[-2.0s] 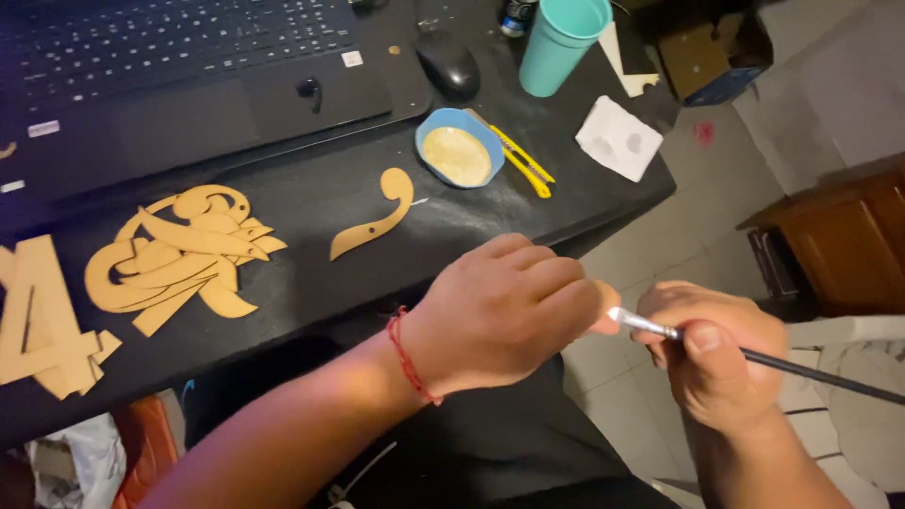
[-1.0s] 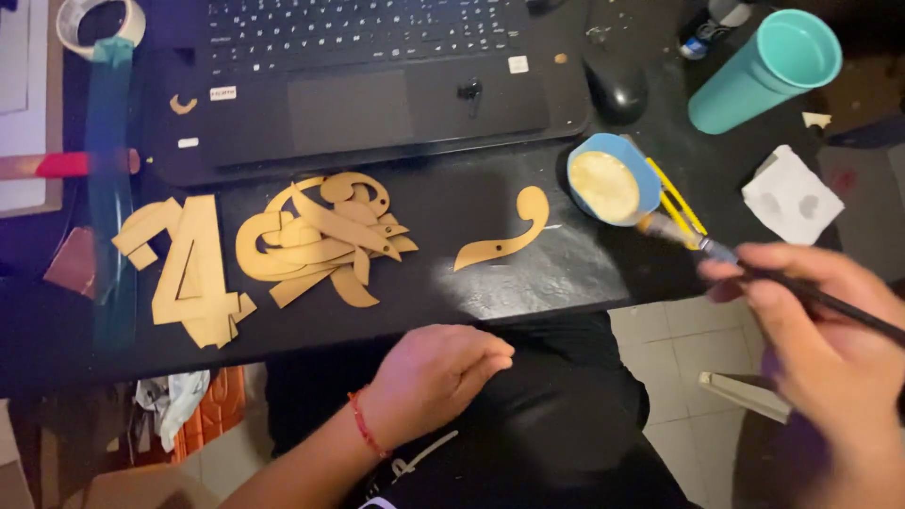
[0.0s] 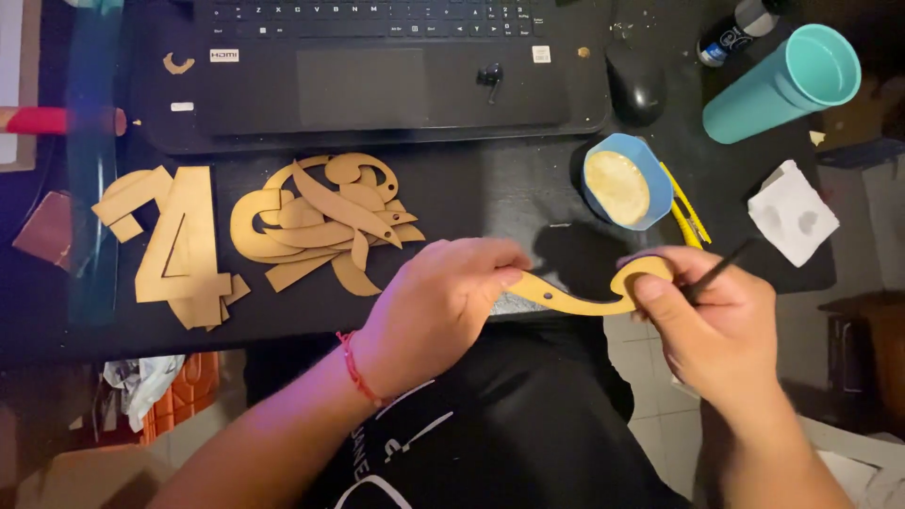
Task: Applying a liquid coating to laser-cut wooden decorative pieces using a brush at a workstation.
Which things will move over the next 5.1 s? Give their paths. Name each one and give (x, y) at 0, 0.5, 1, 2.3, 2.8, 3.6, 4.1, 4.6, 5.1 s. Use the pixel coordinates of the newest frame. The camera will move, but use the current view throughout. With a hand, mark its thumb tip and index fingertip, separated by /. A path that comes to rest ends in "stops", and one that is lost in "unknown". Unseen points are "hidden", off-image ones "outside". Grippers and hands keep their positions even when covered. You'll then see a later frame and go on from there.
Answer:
black-handled paintbrush: (696, 288) (593, 393) (795, 243) (784, 168) (765, 152) (797, 158) (684, 275) (634, 296) (709, 314)
curved wooden scroll piece with a hole: (577, 305) (567, 284) (517, 239) (523, 258) (524, 262) (531, 277) (535, 276) (530, 274) (551, 273)
left hand: (518, 269)/(520, 284) (517, 233)/(534, 196) (517, 189)/(511, 146) (492, 268)/(491, 280) (489, 282)/(494, 288) (501, 305)/(502, 307) (503, 307)/(506, 303) (492, 311)/(511, 282) (505, 326)/(529, 298)
right hand: (645, 276)/(639, 268) (571, 332)/(554, 330) (830, 219)/(760, 223) (706, 161)/(712, 160) (716, 151)/(720, 157) (732, 158)/(738, 166) (623, 250)/(620, 244) (583, 273)/(577, 271) (643, 265)/(640, 261)

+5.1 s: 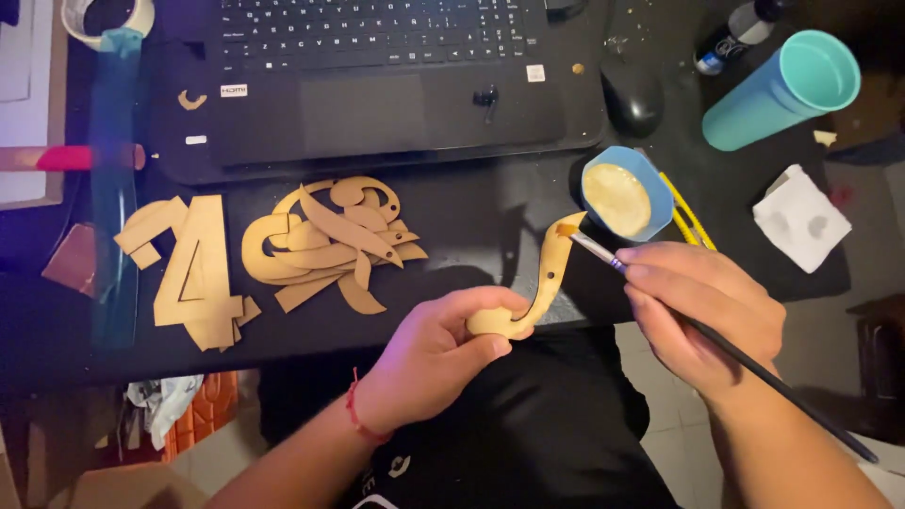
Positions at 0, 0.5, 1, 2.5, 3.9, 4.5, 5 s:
black-handled paintbrush: (701, 329) (788, 351) (765, 394) (769, 367) (837, 345) (771, 348) (723, 455)
curved wooden scroll piece with a hole: (547, 290) (560, 328) (570, 357) (563, 368) (565, 372) (570, 372) (565, 357)
left hand: (502, 345)/(525, 317) (507, 389)/(540, 348) (507, 415)/(547, 390) (497, 422)/(543, 400) (497, 431)/(542, 400) (500, 432)/(549, 403) (496, 419)/(543, 389)
right hand: (634, 281)/(630, 278) (721, 314)/(717, 307) (710, 353)/(712, 347) (701, 337)/(707, 329) (813, 354)/(811, 341) (713, 327)/(713, 319) (664, 424)/(664, 419)

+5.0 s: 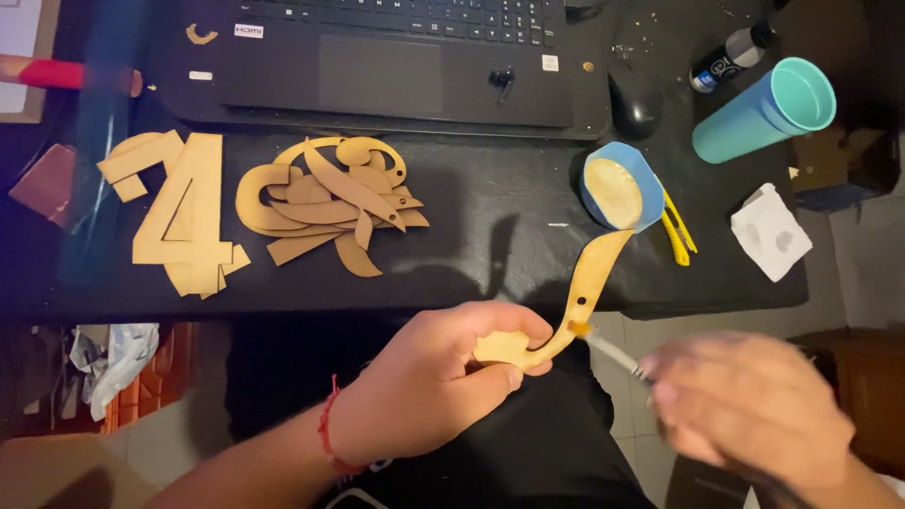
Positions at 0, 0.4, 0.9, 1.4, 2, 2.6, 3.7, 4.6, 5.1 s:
black-handled paintbrush: (714, 417) (725, 398) (729, 406) (682, 420) (774, 359) (605, 289) (777, 182) (716, 231) (671, 284)
curved wooden scroll piece with a hole: (573, 321) (573, 318) (570, 323) (565, 315) (547, 275) (552, 272) (530, 252) stops
left hand: (502, 377)/(548, 352) (504, 374)/(541, 331) (499, 368)/(531, 289) (498, 367)/(529, 291) (506, 336)/(525, 291) (529, 328)/(495, 273) (481, 271)/(479, 257) stops
right hand: (659, 391)/(662, 383) (662, 349)/(658, 362) (647, 360)/(655, 353) (628, 393)/(633, 378) (765, 356)/(740, 354) (578, 302)/(576, 311) (693, 178)/(688, 179) (702, 221)/(690, 230) (596, 268)/(596, 264)

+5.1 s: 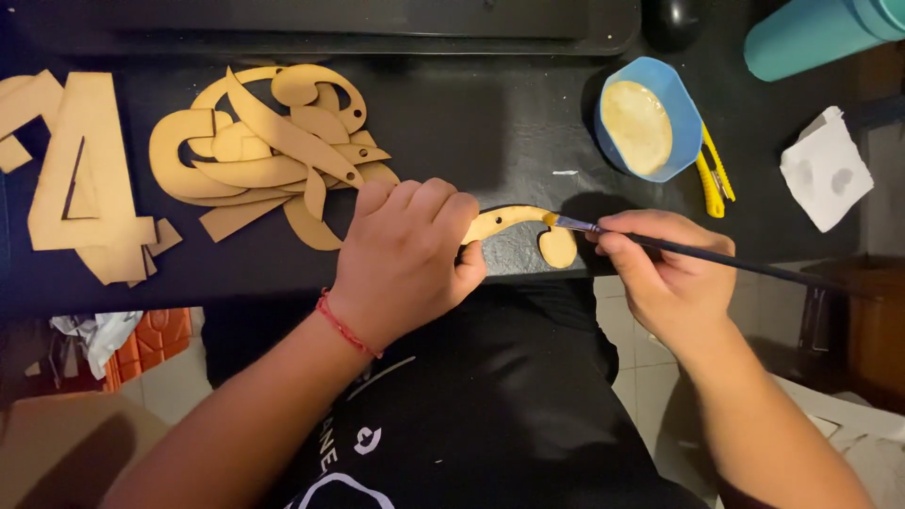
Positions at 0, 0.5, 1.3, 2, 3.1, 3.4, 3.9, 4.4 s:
black-handled paintbrush: (700, 254) (705, 268) (797, 177) (829, 95) (695, 307) (702, 293) stops
right hand: (606, 233)/(606, 226) (617, 244)/(614, 247) (724, 147)/(723, 153) (750, 79)/(741, 91) (616, 275)/(617, 262) (616, 268)/(613, 255) (607, 270)/(604, 262) (612, 265)/(612, 256)

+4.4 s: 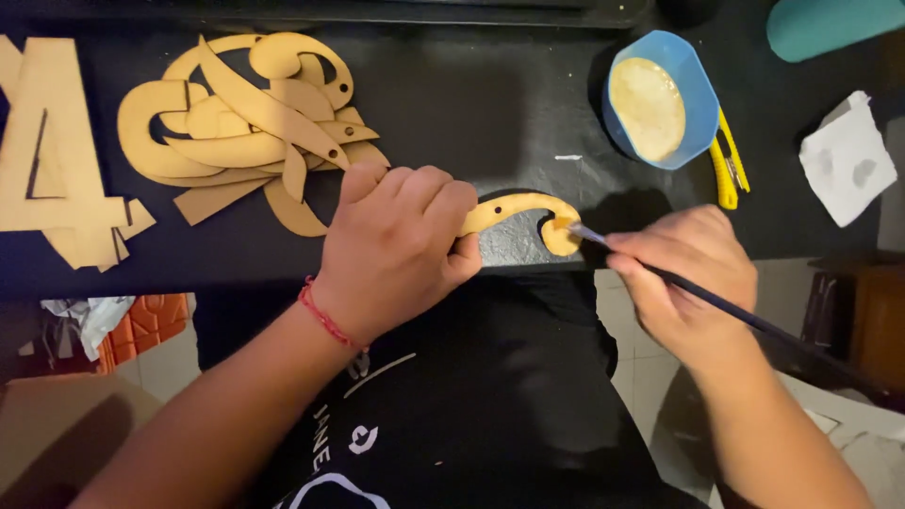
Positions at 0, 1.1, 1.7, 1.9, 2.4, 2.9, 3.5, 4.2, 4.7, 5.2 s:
black-handled paintbrush: (707, 297) (719, 299) (717, 298) (705, 267) (731, 280) (660, 241) (604, 327) (627, 307) (659, 302) (680, 294)
right hand: (608, 264)/(608, 254) (629, 266)/(629, 256) (621, 269)/(619, 256) (615, 240)/(613, 227) (636, 257)/(633, 248) (563, 220)/(562, 214) (550, 268)/(547, 263) (565, 240)/(563, 243) (588, 242)/(586, 243) (594, 239)/(599, 239)

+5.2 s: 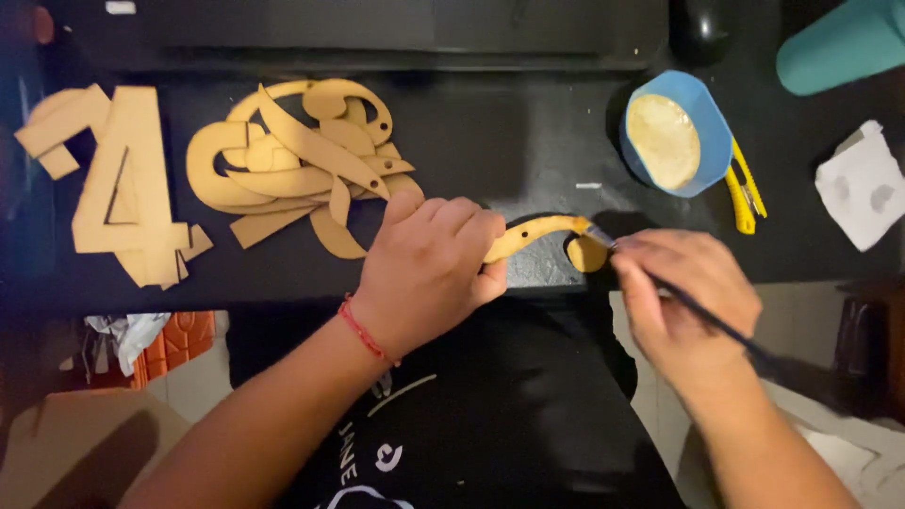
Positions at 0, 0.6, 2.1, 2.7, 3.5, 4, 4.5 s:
black-handled paintbrush: (700, 311) (642, 344) (728, 268) (759, 276) (752, 288) (757, 321) (752, 287)
right hand: (616, 259)/(620, 259) (572, 272)/(579, 281) (615, 248)/(613, 244) (653, 259)/(655, 253) (655, 264)/(653, 261) (659, 279)/(663, 275) (654, 259)/(653, 255)

